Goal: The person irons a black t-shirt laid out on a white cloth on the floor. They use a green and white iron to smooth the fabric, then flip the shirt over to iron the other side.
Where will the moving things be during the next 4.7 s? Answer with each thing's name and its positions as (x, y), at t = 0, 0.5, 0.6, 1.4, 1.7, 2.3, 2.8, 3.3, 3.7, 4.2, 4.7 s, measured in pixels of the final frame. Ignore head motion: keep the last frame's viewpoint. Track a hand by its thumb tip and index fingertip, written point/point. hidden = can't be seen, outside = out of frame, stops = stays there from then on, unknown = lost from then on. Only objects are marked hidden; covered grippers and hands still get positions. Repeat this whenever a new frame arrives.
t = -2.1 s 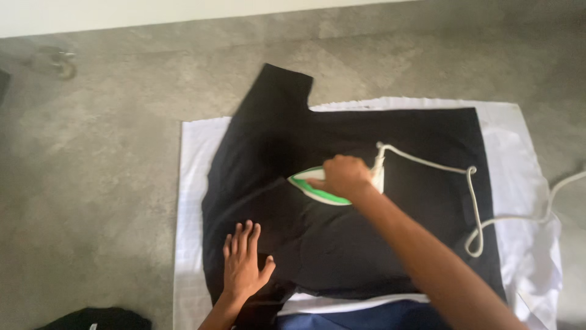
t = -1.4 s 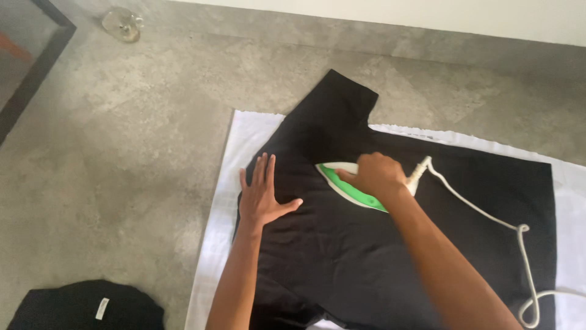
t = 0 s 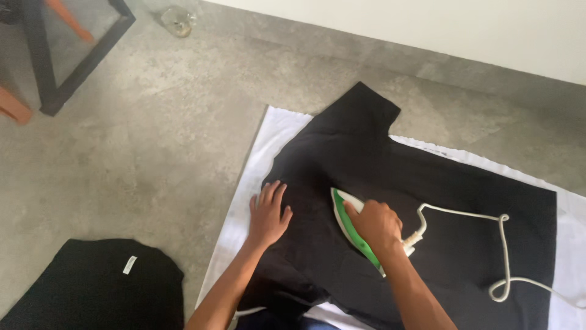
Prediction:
green and white iron: (368, 230) (316, 171) (311, 171) (360, 240) (369, 262) (333, 235) (303, 212) (294, 196) (295, 174) (324, 211) (367, 278)
left hand: (288, 209)/(285, 185) (289, 215)/(280, 187) (289, 215)/(276, 189) (279, 212)/(275, 191) (278, 213)/(273, 191) (273, 252)/(268, 226) (271, 255)/(265, 226) (272, 255)/(264, 227) (271, 253)/(265, 225) (273, 256)/(265, 226) (271, 250)/(273, 225)
right hand: (341, 206)/(367, 218) (290, 155)/(314, 159) (285, 153)/(311, 157) (330, 223)/(361, 230) (344, 245)/(373, 252) (303, 218)/(332, 225) (277, 195)/(304, 203) (268, 178)/(296, 185) (274, 151)/(294, 164) (298, 198)/(325, 205) (334, 275)/(362, 278)

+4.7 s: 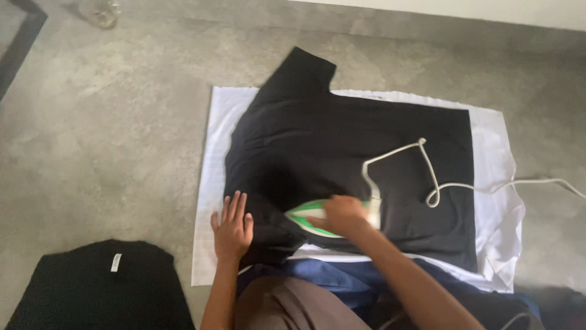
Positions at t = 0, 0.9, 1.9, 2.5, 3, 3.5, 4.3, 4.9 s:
green and white iron: (335, 217) (395, 228) (338, 216) (367, 186) (336, 146) (339, 128) (324, 156) (395, 193)
left hand: (249, 217)/(245, 194) (244, 204)/(240, 184) (255, 208)/(248, 185) stops
right hand: (307, 221)/(332, 218) (365, 232)/(391, 233) (308, 219)/(334, 222) (341, 185)/(367, 185) (307, 132)/(330, 137) (314, 108)/(335, 121) (295, 153)/(317, 150) (370, 194)/(396, 197)

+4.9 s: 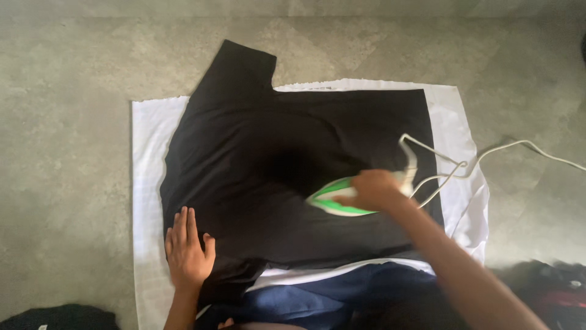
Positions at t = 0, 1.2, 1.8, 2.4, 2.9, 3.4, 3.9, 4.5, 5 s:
green and white iron: (359, 194) (250, 215) (391, 221) (323, 174) (336, 165) (388, 137) (285, 147) (388, 137) (287, 178)
left hand: (205, 236)/(191, 211) (186, 249)/(164, 220) (202, 239)/(189, 216) (198, 233)/(191, 215) (202, 232)/(190, 213) (205, 234)/(192, 214) (203, 234)/(189, 216) stops
right hand: (332, 200)/(361, 197) (210, 223)/(230, 216) (367, 226)/(392, 223) (294, 170)/(322, 168) (310, 161)/(336, 157) (363, 121)/(393, 125) (248, 133)/(268, 143) (374, 115)/(391, 131) (251, 173)/(265, 185)

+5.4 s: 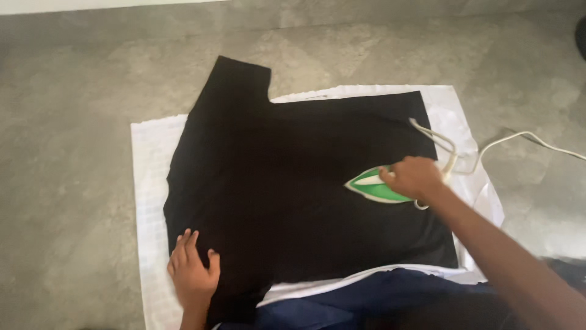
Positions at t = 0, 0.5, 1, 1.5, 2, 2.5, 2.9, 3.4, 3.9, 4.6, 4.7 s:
green and white iron: (396, 183) (292, 218) (361, 229) (323, 241) (359, 240) (348, 183) (397, 171) (362, 155) (254, 160) (269, 200) (248, 204)
left hand: (210, 252)/(195, 234) (197, 251)/(193, 231) (200, 249)/(193, 229) (190, 249)/(176, 231) (196, 251)/(188, 231) (190, 252)/(183, 233) (196, 249)/(189, 233) (202, 250)/(194, 233) (203, 251)/(195, 232) (192, 255)/(175, 237) (197, 256)/(174, 237)
right hand: (379, 169)/(401, 180) (252, 235)/(277, 229) (332, 238)/(362, 237) (287, 257)/(322, 252) (327, 250)/(361, 249) (317, 168)/(342, 178) (372, 156)/(400, 165) (332, 149)/(360, 150) (213, 156)/(235, 150) (225, 207)/(244, 199) (202, 212)/(220, 206)

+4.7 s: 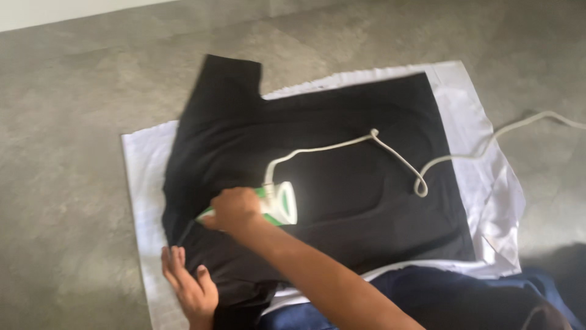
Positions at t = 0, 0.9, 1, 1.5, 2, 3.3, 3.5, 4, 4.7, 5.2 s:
green and white iron: (249, 208) (270, 236) (265, 238) (409, 234) (270, 246) (387, 261) (362, 258) (259, 270) (229, 245) (219, 239)
black t-shirt: (309, 186) (309, 186) (309, 186) (309, 186) (309, 186) (330, 162) (331, 170) stops
left hand: (199, 268)/(175, 250) (190, 277)/(175, 252) (189, 276)/(173, 250) (197, 273)/(199, 247) (181, 279)/(171, 251) (199, 194)/(177, 178) (228, 260)/(219, 239) (224, 295)/(218, 282) (226, 298)/(225, 287) (231, 297)/(226, 285)
right hand: (202, 221)/(221, 212) (224, 255)/(248, 246) (219, 257)/(247, 254) (383, 241)/(412, 238) (232, 267)/(259, 253) (379, 250)/(410, 264) (348, 256)/(355, 241) (241, 263)/(231, 239) (207, 231)/(200, 212) (196, 226)/(185, 211)

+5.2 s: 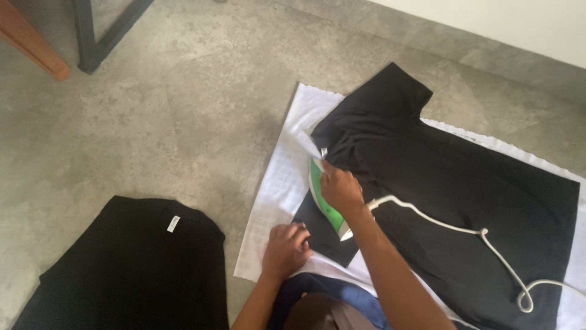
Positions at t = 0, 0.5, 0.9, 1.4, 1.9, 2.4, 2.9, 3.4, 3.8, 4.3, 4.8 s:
green and white iron: (333, 197) (344, 234) (346, 245) (348, 257) (339, 207) (381, 270) (493, 289) (516, 297) (434, 257) (379, 249) (386, 261)
black t-shirt: (443, 207) (443, 207) (443, 207) (443, 207) (443, 207) (438, 206) (429, 215) stops
left hand: (304, 247)/(307, 235) (273, 230)/(271, 215) (278, 231)/(278, 212) (282, 228)/(282, 213) (300, 237)/(304, 221) (300, 235)/(296, 218) (265, 271)/(259, 269) (255, 298)/(250, 310) (290, 229)/(279, 216) (298, 221)/(300, 200) (297, 222)/(298, 198)
right hand: (326, 176)/(320, 160) (322, 230)/(314, 221) (323, 247)/(312, 238) (330, 251)/(323, 241) (328, 181)/(329, 170) (373, 246)/(371, 227) (489, 264)/(485, 243) (511, 285)/(515, 281) (412, 248)/(418, 239) (348, 249)/(368, 249) (356, 261)/(375, 261)

